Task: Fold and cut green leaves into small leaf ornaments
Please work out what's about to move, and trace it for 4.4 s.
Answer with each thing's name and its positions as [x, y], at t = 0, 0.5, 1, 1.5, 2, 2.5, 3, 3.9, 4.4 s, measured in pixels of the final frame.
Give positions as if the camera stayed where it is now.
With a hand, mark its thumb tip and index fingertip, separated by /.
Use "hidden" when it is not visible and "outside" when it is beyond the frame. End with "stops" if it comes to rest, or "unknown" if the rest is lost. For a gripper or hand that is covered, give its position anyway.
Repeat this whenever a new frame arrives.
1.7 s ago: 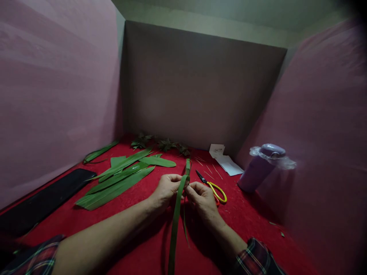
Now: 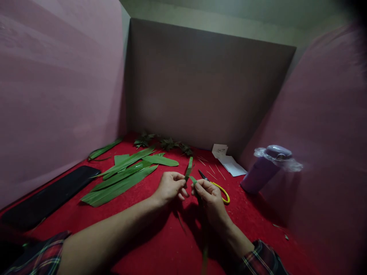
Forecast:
split green leaf with thin stem: [188, 176] [183, 171] [184, 172] [192, 178] [194, 180] [188, 174] [188, 175] [192, 179] [193, 180]
left hand: [189, 181]/[189, 183] [184, 176]/[184, 179] [182, 177]/[184, 179] [190, 186]/[191, 189] [189, 190]/[191, 195] [187, 179]/[187, 182] [189, 182]/[188, 185] [192, 187]/[192, 190] [195, 187]/[194, 192]
right hand: [195, 183]/[194, 190] [194, 185]/[193, 186] [204, 180]/[197, 170] [211, 180]/[219, 159] [212, 176]/[218, 161] [205, 180]/[203, 176] [201, 179]/[200, 181] [203, 177]/[203, 179] [199, 179]/[199, 183]

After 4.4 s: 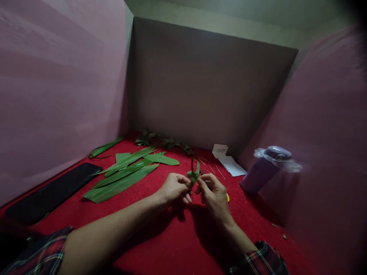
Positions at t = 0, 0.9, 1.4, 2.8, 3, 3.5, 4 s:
split green leaf with thin stem: [193, 179] [195, 178] [192, 179] [195, 177] [195, 176] [196, 177] [190, 171]
left hand: [196, 185]/[194, 191] [198, 181]/[193, 188] [196, 181]/[191, 188] [199, 184]/[193, 189] [199, 181]/[192, 186] [200, 183]/[192, 187] [195, 175]/[190, 182]

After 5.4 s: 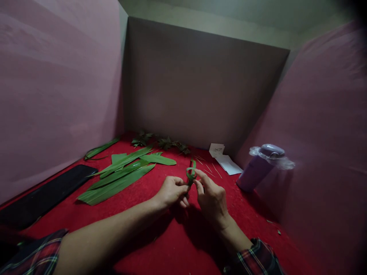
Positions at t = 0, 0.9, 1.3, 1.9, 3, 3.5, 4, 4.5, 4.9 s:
left hand: [191, 186]/[187, 191] [190, 187]/[189, 193] [188, 186]/[189, 192] [184, 184]/[189, 189] [190, 177]/[186, 182] [187, 180]/[186, 184] [188, 186]/[188, 191] stops
right hand: [197, 181]/[195, 171] [203, 176]/[206, 176] [205, 176]/[206, 179] [204, 176]/[203, 180] [195, 178]/[193, 184] [199, 177]/[199, 175] [201, 177]/[200, 173] [205, 175]/[203, 178] [204, 176]/[203, 174]

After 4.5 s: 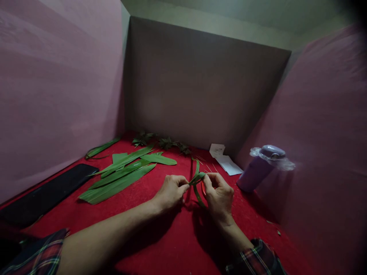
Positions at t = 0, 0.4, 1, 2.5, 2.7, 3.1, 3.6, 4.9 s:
split green leaf with thin stem: [196, 179] [195, 178] [197, 181] [187, 175] [186, 171] [182, 169] [187, 175] [191, 179]
left hand: [189, 186]/[190, 192] [188, 185]/[189, 191] [189, 187]/[190, 193] [186, 177]/[187, 179] [188, 176]/[186, 178] [183, 174]/[182, 176] [189, 180]/[187, 182] [192, 181]/[192, 179]
right hand: [206, 175]/[204, 178] [205, 177]/[203, 175] [205, 176]/[203, 177] [189, 183]/[191, 193] [190, 184]/[192, 191] [191, 186]/[194, 192] [192, 180]/[190, 180] [191, 181]/[195, 184]

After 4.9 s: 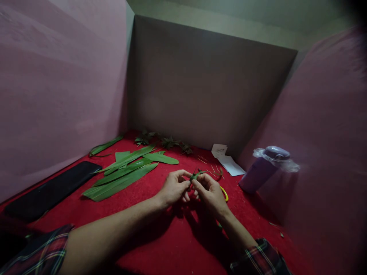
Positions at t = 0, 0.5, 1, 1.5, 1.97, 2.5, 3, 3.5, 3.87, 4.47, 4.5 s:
split green leaf with thin stem: [193, 178] [194, 178] [198, 182] [199, 186] [191, 181] [191, 181] [191, 180] [191, 182] [189, 185] [191, 181] [191, 181]
left hand: [195, 181]/[194, 178] [195, 180]/[193, 175] [200, 185]/[200, 180] [200, 187]/[199, 184] [192, 184]/[192, 180] [191, 186]/[191, 179] [194, 179]/[189, 182] [195, 177]/[192, 181] [194, 174]/[191, 183] [196, 182]/[190, 178] [195, 182]/[189, 178]
right hand: [193, 180]/[197, 184] [198, 176]/[196, 185] [198, 180]/[199, 183] [198, 184]/[199, 183] [191, 181]/[194, 188] [192, 181]/[195, 188] [191, 182]/[195, 189] [190, 184]/[194, 190] [190, 186]/[193, 192] [193, 184]/[197, 190] [193, 184]/[197, 190]

